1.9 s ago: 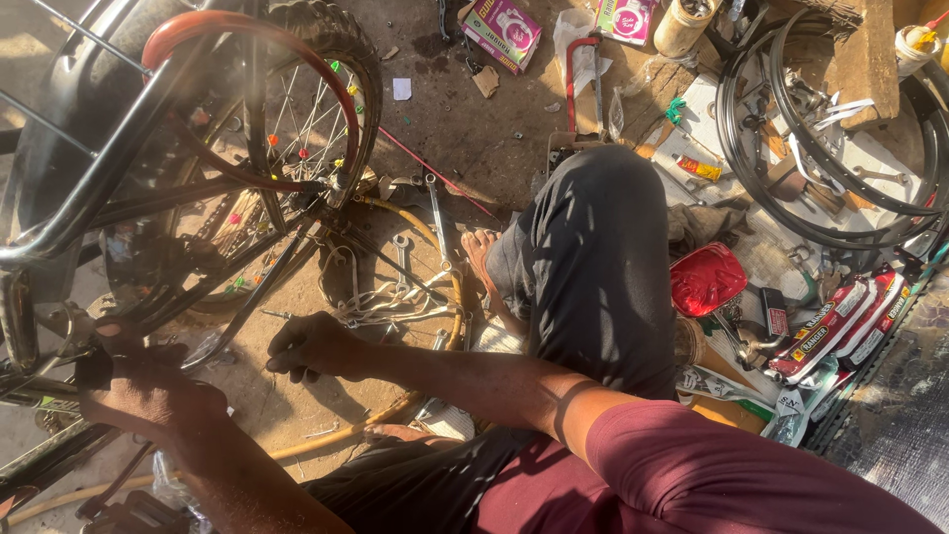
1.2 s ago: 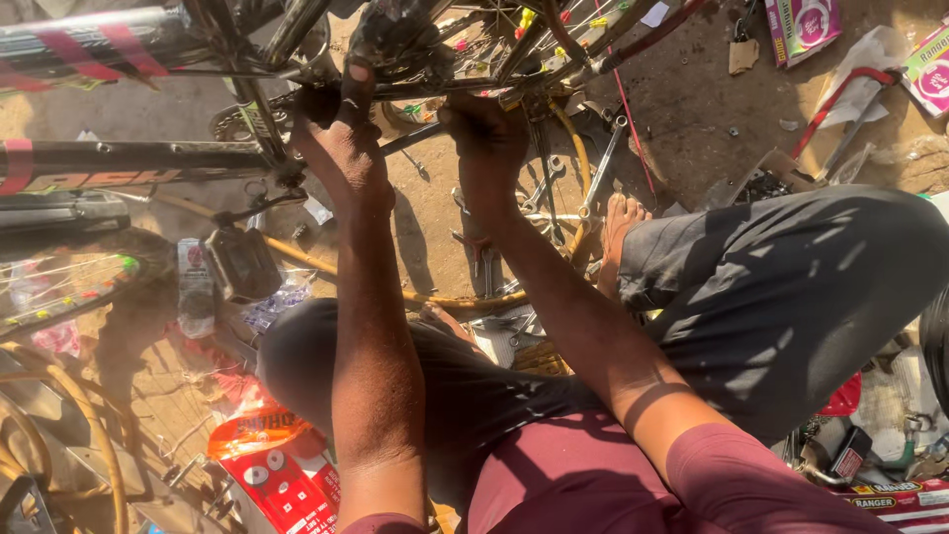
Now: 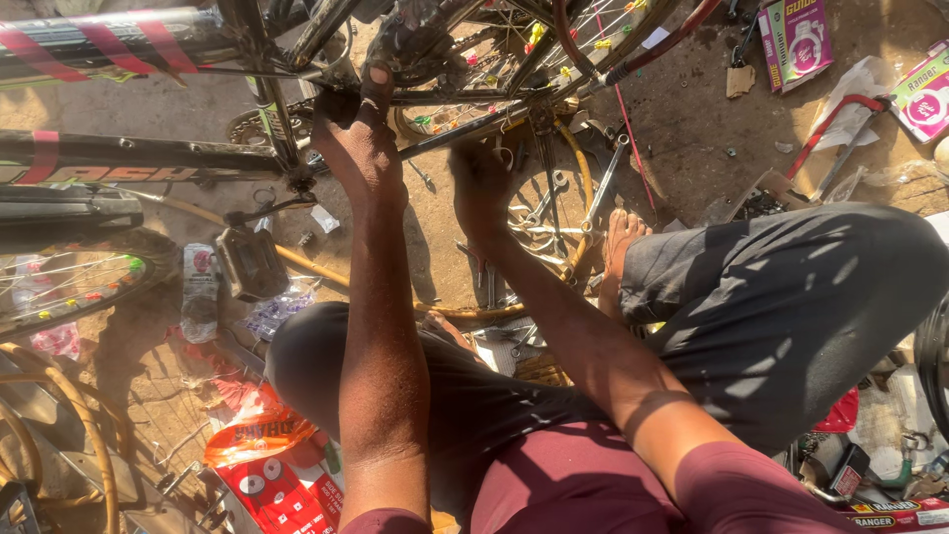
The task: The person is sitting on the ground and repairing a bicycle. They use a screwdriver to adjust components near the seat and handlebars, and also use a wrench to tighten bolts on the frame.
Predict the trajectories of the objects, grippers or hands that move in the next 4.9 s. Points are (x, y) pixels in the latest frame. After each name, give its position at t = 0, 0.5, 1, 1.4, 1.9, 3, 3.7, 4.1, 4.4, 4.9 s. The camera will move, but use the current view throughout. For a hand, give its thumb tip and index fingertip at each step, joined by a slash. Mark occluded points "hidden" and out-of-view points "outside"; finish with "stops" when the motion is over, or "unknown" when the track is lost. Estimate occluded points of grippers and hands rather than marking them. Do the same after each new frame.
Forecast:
black bicycle with pink stripes: (316, 67) (318, 66) (310, 70) (307, 71) (306, 73) (300, 70) (300, 81) stops
small metal nut: hidden hidden hidden hidden hidden (467, 150) (448, 165) (452, 132) (448, 118) (440, 91)
left hand: (377, 72)/(370, 97) (379, 76)/(369, 95) (376, 75)/(367, 103) (376, 81)/(366, 111) (377, 85)/(366, 106) (372, 78)/(361, 100) (380, 86)/(369, 119) (379, 88)/(369, 118) (377, 91)/(369, 117) (379, 89)/(371, 111)
right hand: (454, 155)/(451, 158) (463, 181)/(457, 166) (458, 189)/(453, 179) (465, 115)/(465, 98) (443, 96)/(445, 90) (473, 158)/(454, 156) (457, 177)/(456, 151) (453, 135)/(458, 134) (446, 121)/(454, 104) (444, 101)/(448, 88)

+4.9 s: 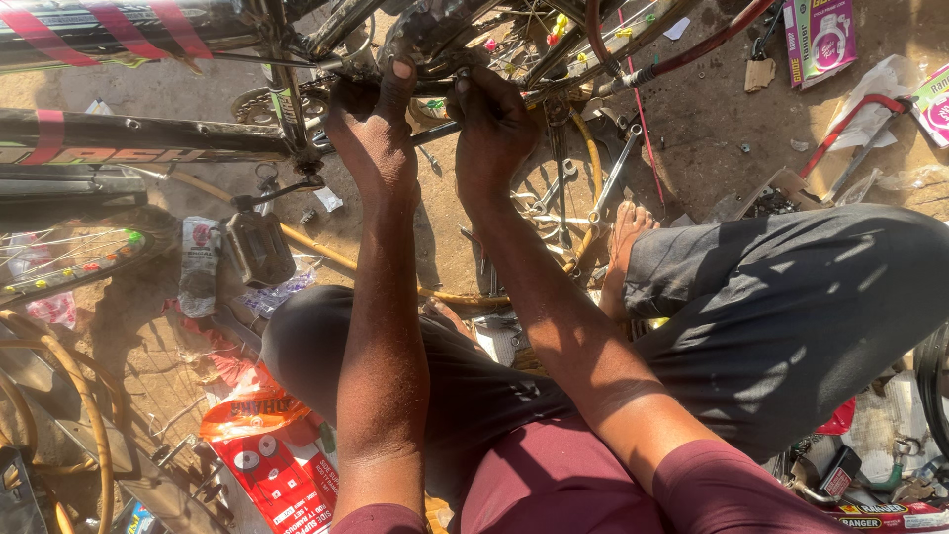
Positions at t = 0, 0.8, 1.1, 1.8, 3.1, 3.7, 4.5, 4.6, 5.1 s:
black bicycle with pink stripes: (326, 53) (327, 54) (325, 55) (329, 55) (375, 91) (359, 93) (357, 96) (358, 94) (359, 89)
red Y-shaped socket wrench: (486, 246) (486, 246) (486, 246) (486, 246) (486, 246) (502, 209) (550, 140) (545, 137) (538, 135)
left hand: (403, 68)/(391, 90) (404, 70)/(393, 89) (403, 67)/(388, 82) (400, 67)/(389, 93) (427, 102)/(410, 118) (406, 117)/(438, 99) (432, 98)/(457, 77) stops
right hand: (466, 85)/(471, 71) (474, 79)/(454, 87) (481, 77)/(454, 101) (478, 75)/(442, 104) (494, 245)/(494, 247) (498, 216)/(489, 215) (555, 145)/(555, 129) (550, 142)/(554, 129) (540, 144)/(543, 123)

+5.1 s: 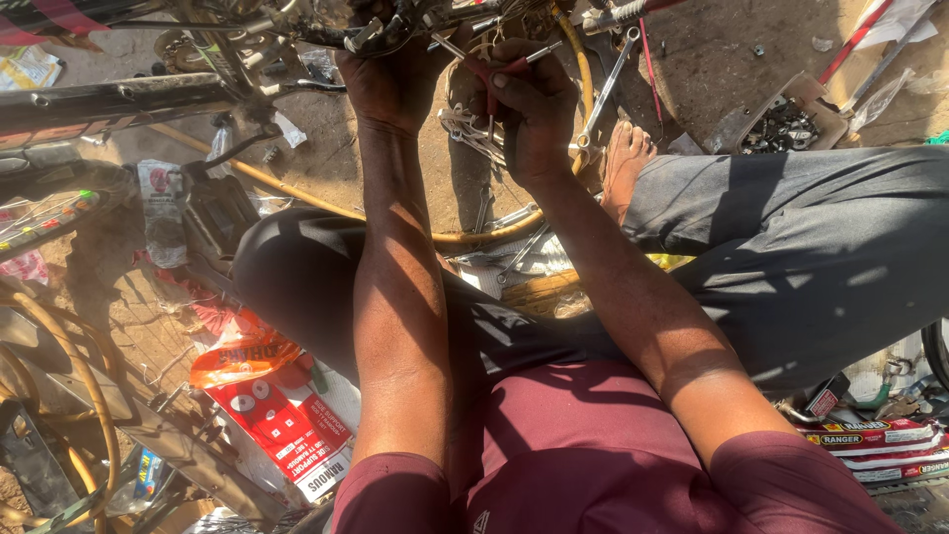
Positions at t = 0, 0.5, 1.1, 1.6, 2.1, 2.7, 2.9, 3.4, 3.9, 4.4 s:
black bicycle with pink stripes: (274, 22) (270, 22) (261, 30) (261, 26) (265, 26) (268, 30) (261, 31) (210, 12) (193, 23) (211, 24)
red Y-shaped socket wrench: (492, 73) (508, 80) (482, 96) (461, 92) (468, 85) (458, 91) (453, 91) (474, 94) (577, 76) outside
left hand: (360, 24)/outside (352, 28)/outside (355, 32)/outside (358, 27)/outside (362, 21)/outside (360, 26)/outside (373, 32)/(395, 7) (346, 63)/(265, 8) (319, 36)/(296, 22) (346, 43)/(320, 30)
right hand: (498, 83)/(501, 55) (509, 81)/(510, 68) (456, 101)/(460, 80) (455, 94)/(449, 77) (449, 89)/(453, 67) (481, 70)/(444, 82) (480, 75)/(440, 86) (490, 78)/(471, 87) (606, 48)/(593, 52) outside

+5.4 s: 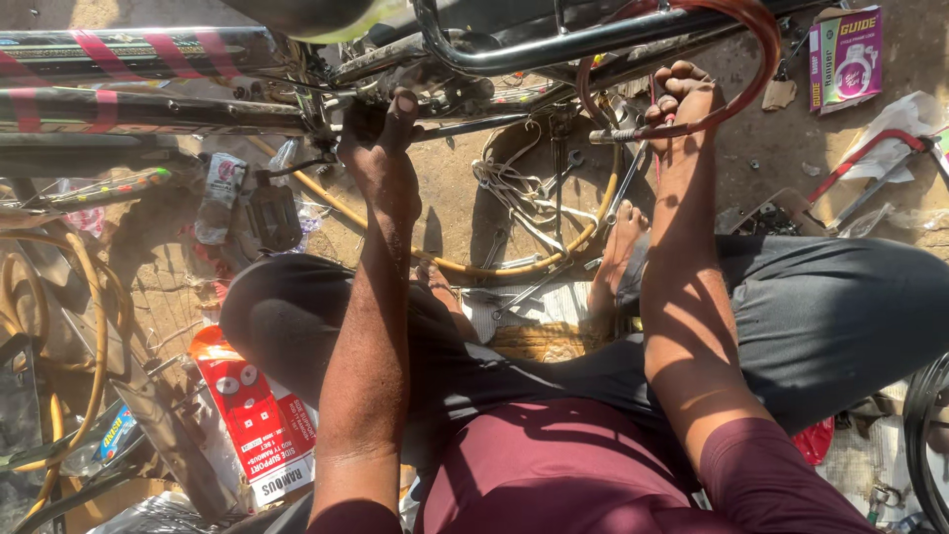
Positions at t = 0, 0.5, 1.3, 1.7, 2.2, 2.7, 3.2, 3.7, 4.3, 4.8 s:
black bicycle with pink stripes: (329, 82) (315, 79) (326, 65) (329, 76) (321, 72) (328, 64) (324, 61) stops
red Y-shaped socket wrench: (657, 104) (595, 182) (491, 170) (487, 157) (480, 161) (475, 149) (468, 137) (464, 138) (461, 149) (468, 169)
left hand: (404, 98)/(397, 94) (387, 97)/(387, 95) (408, 116)/(432, 96) (421, 103)/(444, 85) (418, 93)/(443, 77) (414, 90)/(432, 67) (415, 81)/(433, 64) (421, 79)/(429, 61) (422, 84)/(426, 60) (423, 80)/(433, 67)
right hand: (672, 82)/(682, 65) (619, 165)/(603, 172) (499, 179)/(503, 164) (487, 161)/(492, 146) (472, 165)/(476, 146) (465, 155)/(474, 124) (471, 154)/(469, 109) (498, 150)/(472, 150) (468, 155)/(488, 147) (472, 171)/(478, 157)

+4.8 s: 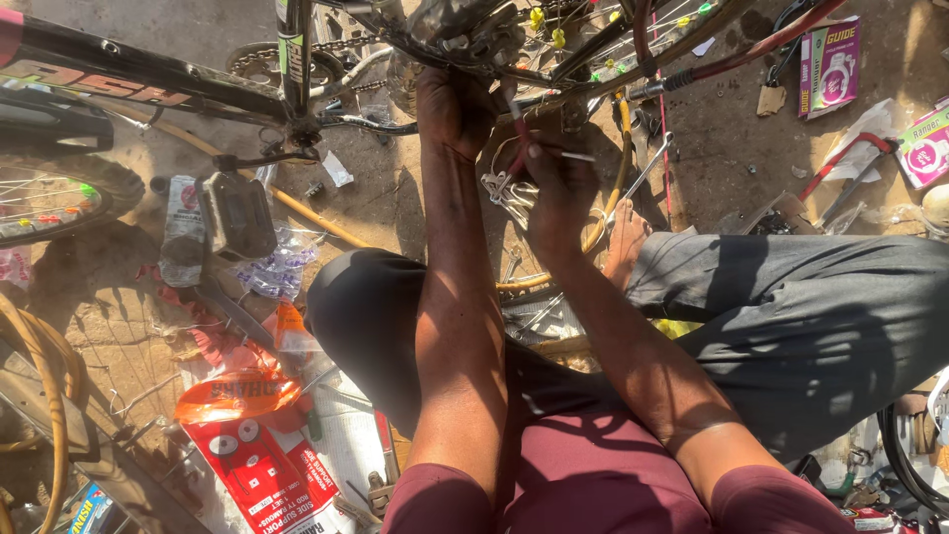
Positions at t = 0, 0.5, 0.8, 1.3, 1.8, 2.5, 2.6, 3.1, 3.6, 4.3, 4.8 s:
red Y-shaped socket wrench: (528, 144) (542, 117) (534, 144) (538, 110) (530, 69) (551, 58) (550, 60) (546, 62) (531, 114) (522, 127) (526, 120)
right hand: (534, 145)/(537, 131) (541, 131)/(546, 129) (535, 163)/(541, 161) (560, 159)/(531, 123) (537, 106)/(507, 69) (567, 71)/(538, 42) (567, 69)/(532, 38) (554, 73)/(538, 48) (527, 125)/(528, 103) (512, 135)/(525, 107) (522, 127)/(521, 103)

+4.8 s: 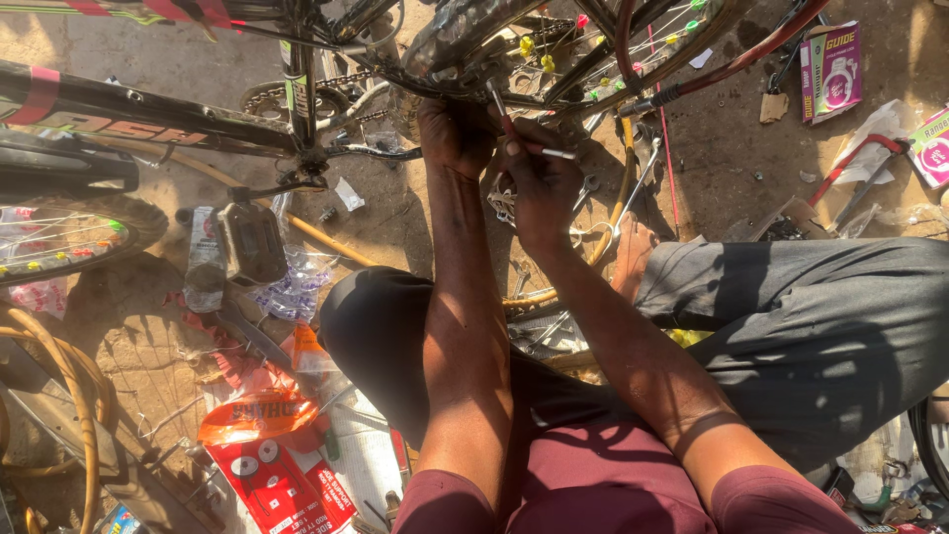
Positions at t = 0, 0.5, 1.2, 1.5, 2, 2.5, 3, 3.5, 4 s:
black bicycle with pink stripes: (341, 49) (337, 47) (342, 48) (339, 44) (343, 46) (340, 51) (374, 75) (355, 65) (358, 63)
red Y-shaped socket wrench: (515, 138) (504, 136) (507, 135) (513, 133) (522, 141) (519, 135) (533, 144) (527, 136) (524, 132)
left hand: (454, 77)/(466, 61) (448, 78)/(457, 59) (455, 83)/(461, 69) (451, 82)/(463, 69) (446, 73)/(465, 56) (445, 79)/(464, 58) (472, 90)/(489, 76) (467, 80)/(480, 63) (471, 82)/(479, 65)
right hand: (511, 144)/(508, 121) (525, 136)/(498, 156) (490, 174)/(515, 134) (496, 150)/(505, 118) (505, 154)/(511, 123) (506, 145)/(512, 113) (516, 144)/(532, 109) (519, 123)/(524, 103) (533, 113)/(530, 132)

